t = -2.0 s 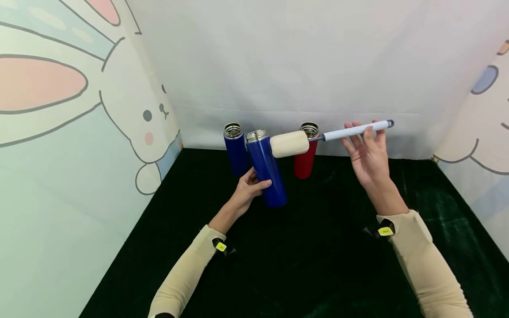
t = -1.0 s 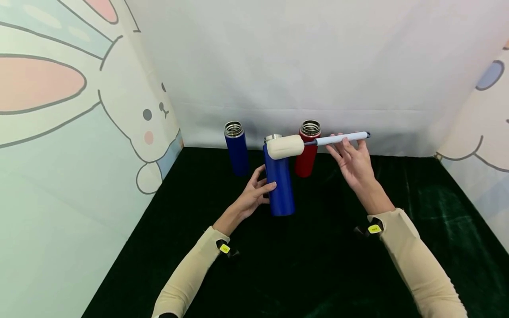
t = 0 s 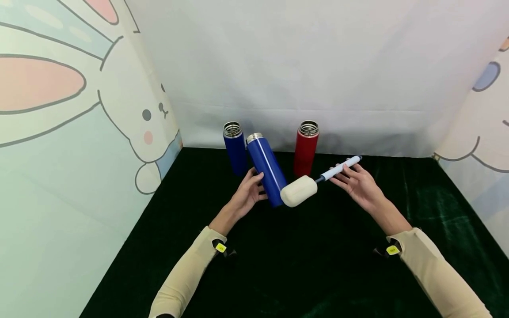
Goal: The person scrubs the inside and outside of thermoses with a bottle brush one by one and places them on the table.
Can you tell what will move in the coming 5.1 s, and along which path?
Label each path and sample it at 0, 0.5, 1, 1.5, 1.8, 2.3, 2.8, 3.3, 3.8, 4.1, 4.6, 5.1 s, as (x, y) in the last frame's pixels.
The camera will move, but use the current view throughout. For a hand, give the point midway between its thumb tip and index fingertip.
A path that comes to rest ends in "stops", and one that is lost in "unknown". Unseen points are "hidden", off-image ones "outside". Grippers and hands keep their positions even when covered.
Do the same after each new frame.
blue thermos: (267, 170) (274, 177) (272, 180) (269, 173) (265, 172) (266, 174) (270, 177) (274, 178) (273, 175) (270, 171) (272, 174) (276, 178)
sponge bottle brush with light blue handle: (324, 177) (310, 158) (306, 147) (312, 164) (318, 175) (316, 175) (310, 158) (310, 151) (318, 157) (325, 170) (326, 177) (319, 159)
left hand: (262, 170) (268, 175) (268, 178) (256, 170) (253, 170) (259, 176) (263, 179) (266, 178) (265, 176) (261, 173) (265, 173) (270, 178)
right hand: (348, 164) (338, 150) (335, 146) (340, 161) (346, 168) (342, 168) (338, 155) (337, 150) (345, 157) (352, 164) (351, 167) (344, 156)

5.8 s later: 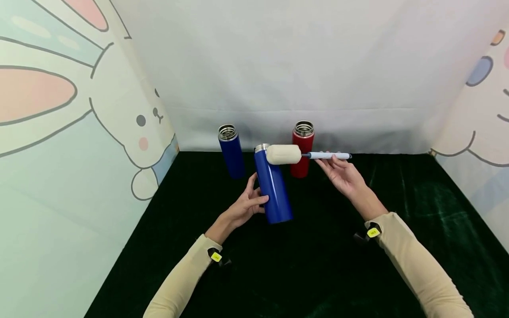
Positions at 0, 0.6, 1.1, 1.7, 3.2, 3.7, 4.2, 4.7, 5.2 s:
blue thermos: (274, 185) (265, 179) (268, 181) (272, 181) (272, 180) (271, 182) (269, 187) (267, 182) (266, 179)
sponge bottle brush with light blue handle: (312, 155) (317, 187) (316, 185) (308, 156) (318, 180) (312, 166) (308, 156) (310, 172) (319, 188)
right hand: (336, 152) (340, 175) (338, 173) (329, 154) (339, 174) (332, 162) (328, 154) (330, 167) (336, 175)

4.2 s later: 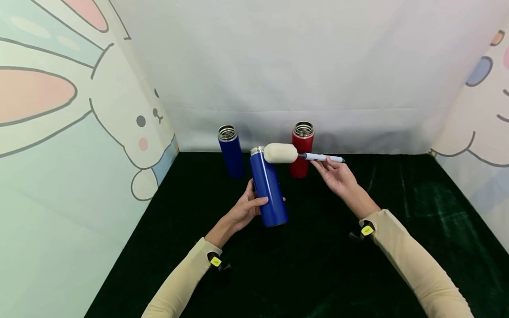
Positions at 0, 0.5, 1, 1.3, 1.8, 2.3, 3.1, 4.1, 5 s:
blue thermos: (269, 187) (267, 183) (266, 180) (271, 182) (274, 187) (269, 179) (261, 176) (266, 179) (260, 175)
sponge bottle brush with light blue handle: (308, 156) (310, 172) (319, 188) (314, 178) (308, 160) (308, 163) (317, 180) (303, 155) (317, 172)
left hand: (264, 186) (261, 182) (257, 179) (261, 181) (264, 183) (255, 177) (254, 178) (255, 179) (249, 176)
right hand: (327, 154) (330, 168) (336, 176) (332, 168) (329, 158) (329, 162) (340, 173) (327, 155) (343, 168)

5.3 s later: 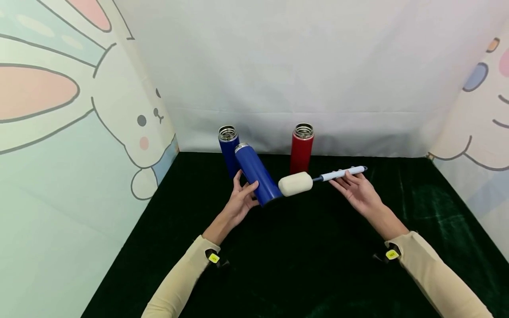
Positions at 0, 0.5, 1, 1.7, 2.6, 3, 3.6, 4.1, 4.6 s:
blue thermos: (258, 175) (259, 174) (264, 170) (268, 168) (270, 166) (271, 166) (265, 167) (262, 165) (268, 156)
sponge bottle brush with light blue handle: (325, 178) (334, 182) (331, 185) (334, 186) (328, 191) (319, 193) (335, 190) (350, 185) (355, 184)
left hand: (247, 176) (248, 176) (254, 171) (259, 168) (261, 165) (261, 166) (256, 167) (258, 166) (265, 158)
right hand: (352, 171) (363, 170) (362, 169) (362, 172) (358, 180) (349, 181) (368, 179) (382, 179) (391, 176)

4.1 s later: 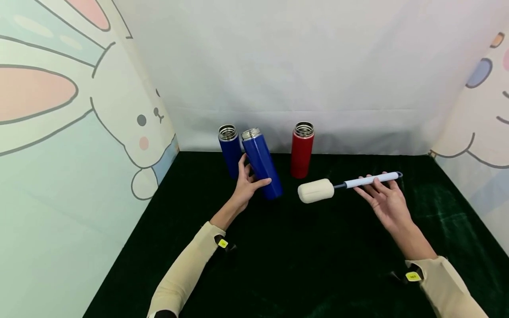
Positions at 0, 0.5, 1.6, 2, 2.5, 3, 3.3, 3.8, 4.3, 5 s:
blue thermos: (262, 164) (268, 155) (267, 152) stops
blue thermos: (231, 152) (231, 152) (231, 152) (231, 152) (231, 152) (231, 152) (230, 154) (235, 163) (245, 173) (266, 177)
sponge bottle brush with light blue handle: (351, 184) (356, 182) (359, 184) (365, 183) (369, 183) (369, 184) (369, 183) (370, 177) (370, 165) (351, 151)
left hand: (258, 165) (265, 157) (266, 158) (241, 174) (224, 158) (230, 155) (230, 156) (234, 166) (243, 176) (261, 184)
right hand: (384, 178) (393, 175) (397, 178) (405, 180) (407, 181) (405, 183) (407, 181) (411, 173) (412, 160) (393, 145)

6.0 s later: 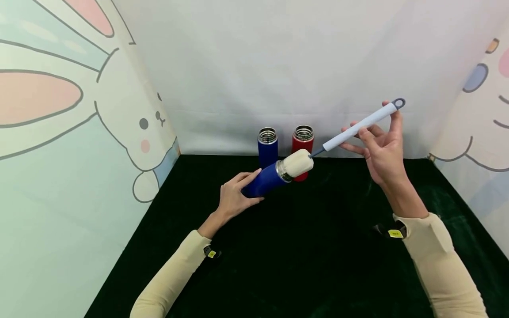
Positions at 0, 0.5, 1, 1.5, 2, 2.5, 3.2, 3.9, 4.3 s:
blue thermos: (267, 179) (268, 179) (272, 179) (281, 174) (278, 176) (283, 176) stops
sponge bottle brush with light blue handle: (340, 139) (332, 136) (319, 142) (304, 149) (316, 146) (307, 155) (317, 151) (303, 156) (303, 155)
left hand: (262, 185) (262, 186) (266, 187) (276, 182) (273, 183) (279, 184) stops
right hand: (376, 113) (363, 109) (344, 118) (317, 136) (345, 122) (317, 144) (345, 126) (312, 144) (325, 131)

